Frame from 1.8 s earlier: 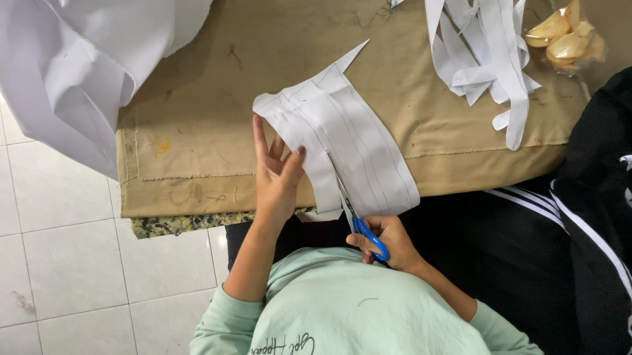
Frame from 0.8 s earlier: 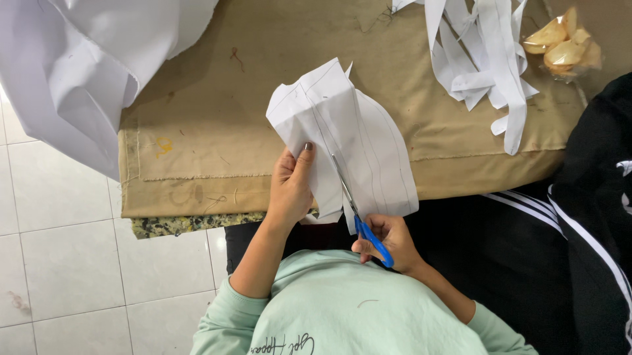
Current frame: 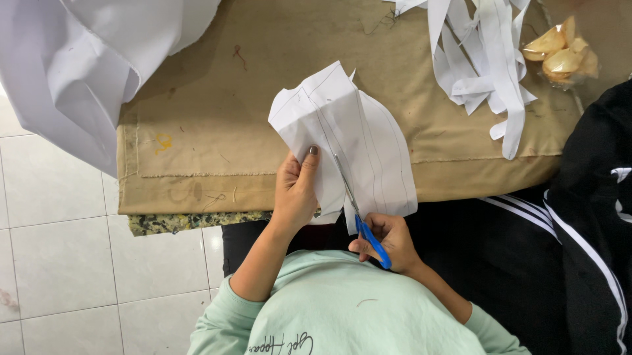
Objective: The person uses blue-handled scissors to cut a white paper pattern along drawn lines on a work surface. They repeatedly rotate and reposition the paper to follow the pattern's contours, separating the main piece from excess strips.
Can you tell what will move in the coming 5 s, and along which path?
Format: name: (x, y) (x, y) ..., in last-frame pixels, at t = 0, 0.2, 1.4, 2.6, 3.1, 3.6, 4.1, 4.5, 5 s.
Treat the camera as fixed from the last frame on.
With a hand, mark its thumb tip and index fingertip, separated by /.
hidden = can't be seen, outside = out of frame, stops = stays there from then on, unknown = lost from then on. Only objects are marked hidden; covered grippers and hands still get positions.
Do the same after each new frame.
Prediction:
blue-handled scissors: (355, 210) (356, 210) (354, 209) (347, 205) (350, 204) (347, 202) stops
wide white pattern piece with drawn lines: (368, 148) (369, 148) (369, 151) (370, 155) (374, 159) stops
long narrow white strip: (322, 163) (323, 163) (316, 151) (317, 154) (325, 158) stops
left hand: (314, 148)/(323, 148) (313, 149)/(321, 149) (302, 126)/(315, 131) (302, 137)/(315, 152) (311, 149)/(324, 168) (312, 153)/(325, 171) (311, 124)/(317, 133) (311, 150)/(320, 164) (312, 155)/(324, 171)
right hand: (349, 249)/(363, 249) (349, 247)/(363, 248) (345, 246)/(360, 247) (337, 242)/(353, 247) (340, 241)/(353, 244) (337, 239)/(351, 246) (333, 236)/(348, 242) stops

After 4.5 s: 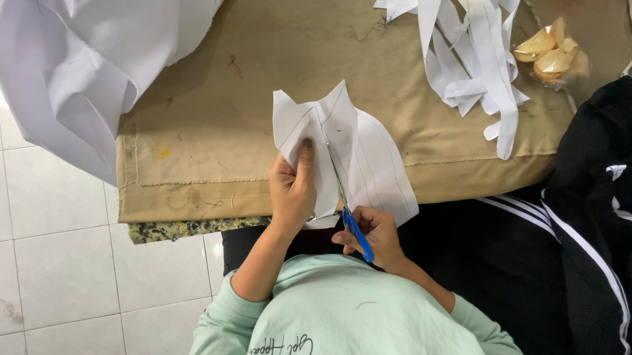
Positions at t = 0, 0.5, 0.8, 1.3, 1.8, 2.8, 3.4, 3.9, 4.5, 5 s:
blue-handled scissors: (345, 203) (342, 201) (342, 199) (345, 199) (345, 197) (349, 195) (348, 190) (348, 187) (376, 176) (432, 152)
wide white pattern piece with drawn lines: (367, 162) (367, 163) (367, 163) (369, 164) (370, 164) (374, 168) (374, 167) (375, 167) (345, 166) (345, 166)
long narrow white strip: (320, 164) (321, 165) (323, 166) (326, 171) (329, 172) (332, 173) (333, 174) (333, 175) (333, 250) (327, 210)
left hand: (306, 153)/(316, 168) (307, 158)/(319, 174) (309, 160)/(319, 179) (314, 166)/(324, 186) (315, 168)/(325, 189) (321, 170)/(330, 196) (323, 171)/(328, 197) (324, 171)/(330, 198) (327, 264)/(335, 256) (294, 215)/(295, 218)
right hand: (332, 241)/(347, 242) (331, 239)/(346, 243) (329, 238)/(346, 241) (333, 238)/(348, 239) (333, 229)/(348, 236) (335, 230)/(350, 236) (335, 223)/(350, 233) (335, 220)/(351, 230) (349, 249)/(354, 207) (376, 207)/(389, 194)

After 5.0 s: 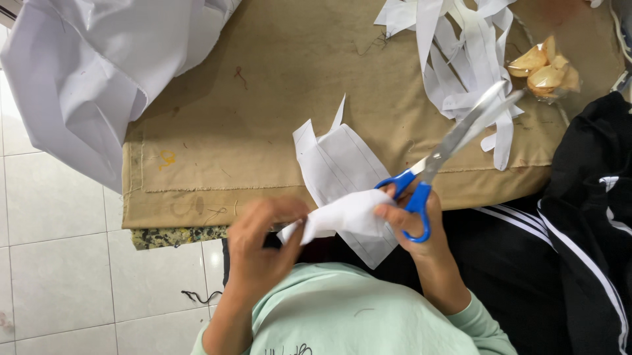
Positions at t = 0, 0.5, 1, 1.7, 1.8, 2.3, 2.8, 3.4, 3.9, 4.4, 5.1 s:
blue-handled scissors: (433, 163) (396, 172) (352, 133) (351, 171) (350, 207) (350, 220) stops
wide white pattern piece with drawn lines: (348, 177) (348, 177) (323, 177) (306, 128) stops
long narrow white strip: (331, 217) (312, 211) (233, 256) (229, 180) (231, 175) (250, 182) (254, 190) stops
left hand: (300, 221)/(301, 224) (321, 225)/(340, 198) (269, 267)/(217, 214) (273, 183)/(262, 160) (280, 180)/(270, 157) (303, 184)/(284, 146) (311, 188)/(281, 150) (311, 191)/(279, 152) (312, 194)/(282, 151) stops
right hand: (379, 215)/(391, 203) (359, 219)/(368, 207) (336, 166)/(350, 153) (364, 203)/(354, 205) (352, 253)/(351, 246) (353, 269)/(362, 261) (347, 267)/(360, 260) (342, 270)/(362, 259) (342, 267)/(361, 261) (342, 273)/(361, 259) (343, 265)/(365, 261)

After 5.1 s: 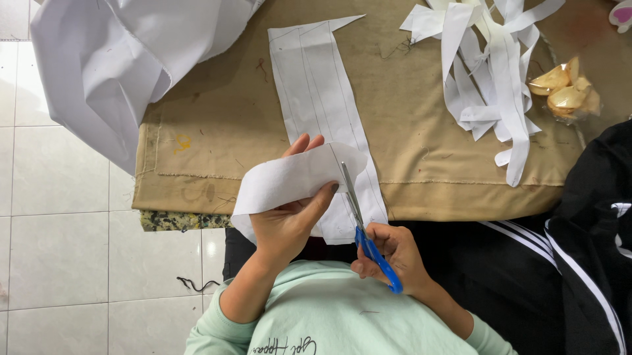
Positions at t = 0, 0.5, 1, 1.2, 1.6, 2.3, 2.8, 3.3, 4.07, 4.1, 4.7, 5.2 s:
blue-handled scissors: (358, 223) (358, 222) (357, 221) (356, 219) (356, 220) (362, 218) (362, 218) (363, 218) (443, 207) (449, 208) (492, 196) (463, 166)
long narrow white strip: (274, 182) (273, 182) (275, 183) (276, 183) (277, 185) (281, 197) (283, 196) (286, 202) (292, 208) (294, 208) (283, 199) (321, 216)
small white scrap: hidden hidden hidden hidden hidden hidden hidden (374, 182) (335, 176) stops
left hand: (333, 194)/(306, 147) (334, 193)/(307, 147) (334, 194)/(306, 148) (334, 193)/(307, 149) (334, 194)/(308, 152) (346, 205)/(324, 160) (348, 206)/(329, 162) (352, 210)/(333, 165) (284, 200)/(292, 154) (261, 190)/(278, 150) (225, 175)/(245, 139) (277, 201)/(293, 182)
right hand: (350, 266)/(372, 264) (347, 261)/(368, 264) (346, 255)/(369, 262) (346, 253)/(367, 261) (346, 251)/(364, 261) (347, 251)/(366, 257) (348, 248)/(369, 260) (351, 251)/(364, 259) (381, 236)/(401, 228) (386, 236)/(406, 228) (436, 219)/(451, 225) (439, 188)/(461, 186)

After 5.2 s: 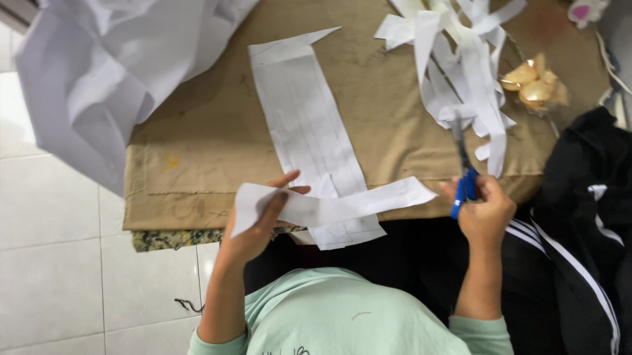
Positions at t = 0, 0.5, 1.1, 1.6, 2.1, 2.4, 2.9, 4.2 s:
blue-handled scissors: (466, 168) (434, 184) (496, 85) (384, 154) (398, 146) (403, 167) (376, 234) (372, 227)
wide white pattern piece with drawn lines: (310, 142) (310, 142) (310, 142) (310, 142) (332, 140) (330, 128) (331, 114) (335, 119)
long narrow white strip: (331, 209) (380, 182) (472, 63) (491, 76) stops
small white scrap: (327, 184) (334, 185) (341, 185) (304, 269) stops
left hand: (284, 197)/(299, 179) (361, 193)/(363, 170) (343, 204)/(342, 203) (306, 273)/(301, 256) (341, 223)/(341, 221) (342, 193)/(331, 178) (343, 180)/(332, 147) (350, 187)/(341, 155)
right hand: (442, 189)/(464, 187) (399, 210)/(413, 197) (465, 98)/(483, 109) (375, 184)/(399, 182) (371, 177)/(385, 173) (382, 198)/(393, 196) (374, 275)/(382, 269) (367, 266)/(377, 265)

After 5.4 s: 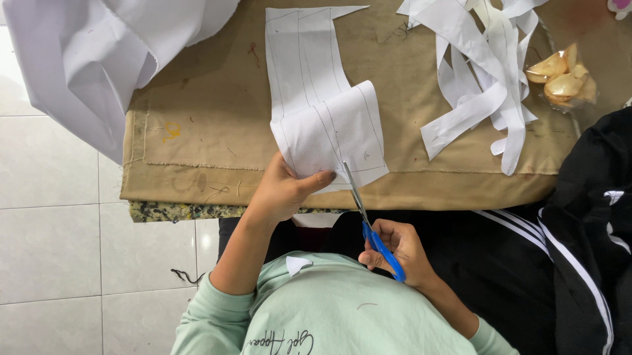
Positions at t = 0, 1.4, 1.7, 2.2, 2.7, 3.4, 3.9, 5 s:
left hand: (343, 183)/(330, 147) (342, 181)/(332, 146) (342, 183)/(333, 147) (340, 184)/(330, 147) (332, 173)/(325, 148) (341, 187)/(334, 163) (343, 194)/(339, 170) (332, 166)/(340, 163)

